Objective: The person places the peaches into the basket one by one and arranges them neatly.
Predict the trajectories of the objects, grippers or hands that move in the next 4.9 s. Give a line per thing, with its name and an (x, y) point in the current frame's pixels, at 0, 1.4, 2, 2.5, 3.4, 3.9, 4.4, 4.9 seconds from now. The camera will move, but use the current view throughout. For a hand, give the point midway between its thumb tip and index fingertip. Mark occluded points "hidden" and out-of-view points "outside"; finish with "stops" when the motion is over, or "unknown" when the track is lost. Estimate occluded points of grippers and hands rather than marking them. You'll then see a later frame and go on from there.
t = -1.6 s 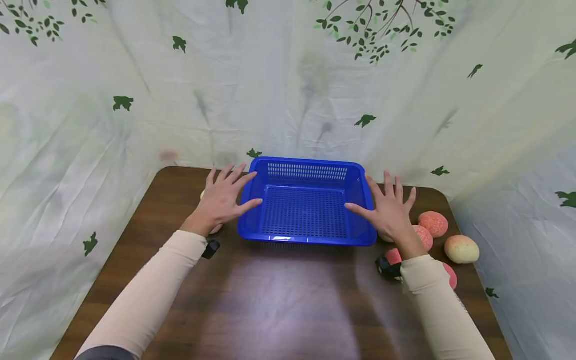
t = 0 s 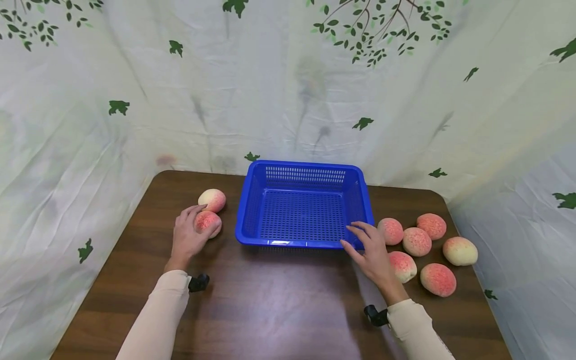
pink speckled peach: (208, 224) (208, 224) (208, 225) (205, 226) (217, 203) (256, 181) (274, 179) (279, 181)
left hand: (204, 215) (203, 220) (201, 220) (199, 222) (209, 197) (246, 174) (264, 173) (270, 177)
right hand: (336, 236) (329, 247) stops

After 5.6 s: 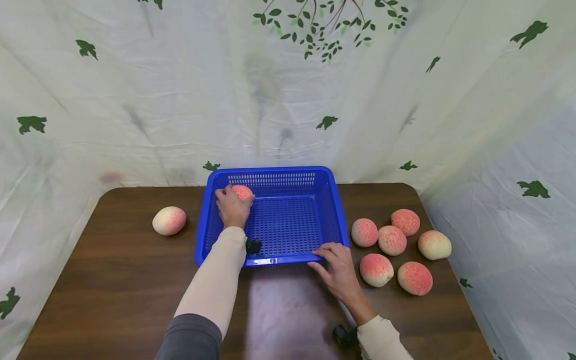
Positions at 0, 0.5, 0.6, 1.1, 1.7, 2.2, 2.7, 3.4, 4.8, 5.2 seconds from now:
cream and pink peach: (169, 221) (169, 221) (169, 221) (169, 221) (169, 221) (169, 221) (169, 221) (169, 221) (163, 219) (157, 212)
left hand: (234, 191) (234, 192) (234, 192) (236, 192) (230, 176) (180, 173) (139, 193) (153, 213) (156, 214) (149, 206)

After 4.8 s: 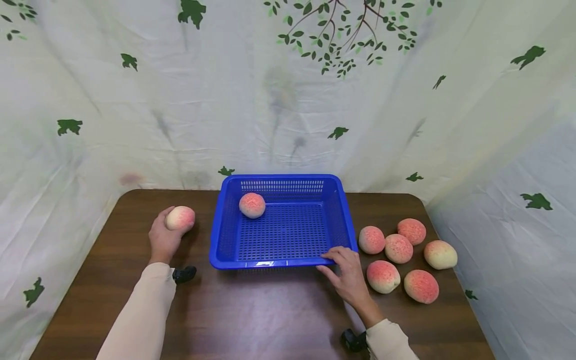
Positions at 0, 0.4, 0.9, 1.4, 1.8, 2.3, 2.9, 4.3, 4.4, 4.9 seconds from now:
cream and pink peach: (180, 219) (176, 211) (179, 199) (200, 187) (227, 180) (259, 176) (286, 182) (284, 202) stops
left hand: (174, 214) (169, 206) (168, 193) (189, 181) (218, 174) (249, 171) (279, 178) (278, 199) stops

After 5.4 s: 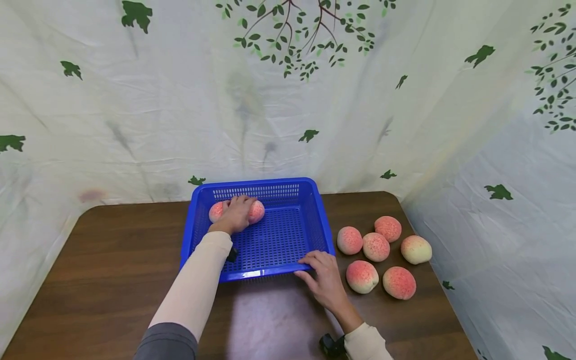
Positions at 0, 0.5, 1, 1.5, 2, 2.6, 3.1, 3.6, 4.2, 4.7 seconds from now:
left hand: (245, 209) (243, 208) (246, 209) (247, 211) (242, 210) (229, 218) (217, 249) (218, 270) (219, 282) (217, 279)

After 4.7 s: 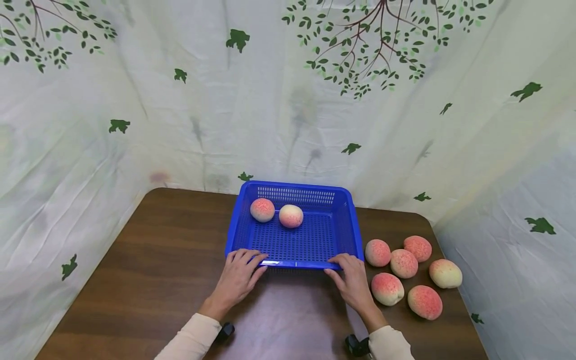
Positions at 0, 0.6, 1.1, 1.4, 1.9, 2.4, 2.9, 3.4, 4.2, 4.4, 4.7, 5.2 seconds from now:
large red-pink peach: (425, 302) (425, 302) (425, 302) (425, 302) (425, 302) (425, 302) (426, 300) (425, 301) (436, 295) (435, 284) (424, 266) (398, 239)
right hand: (319, 266) (318, 266) (319, 266) (323, 264) (359, 262) (410, 275) (416, 290) (414, 292) (428, 286) (428, 276) (417, 261) (389, 236)

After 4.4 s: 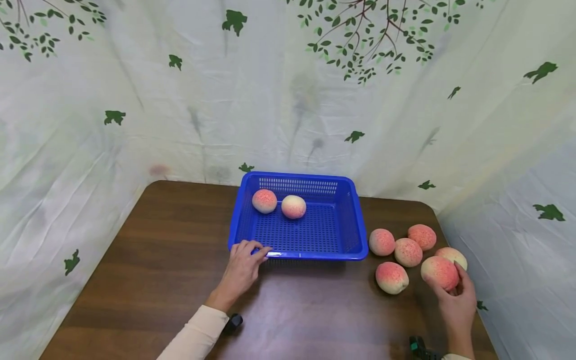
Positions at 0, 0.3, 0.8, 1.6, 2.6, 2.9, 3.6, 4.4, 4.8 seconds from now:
large red-pink peach: (440, 274) (430, 256) (404, 230) (349, 199) (321, 198) (320, 202) (320, 204) stops
right hand: (433, 266) (423, 251) (395, 226) (341, 195) (312, 195) (312, 198) (310, 202) (314, 193) (334, 188)

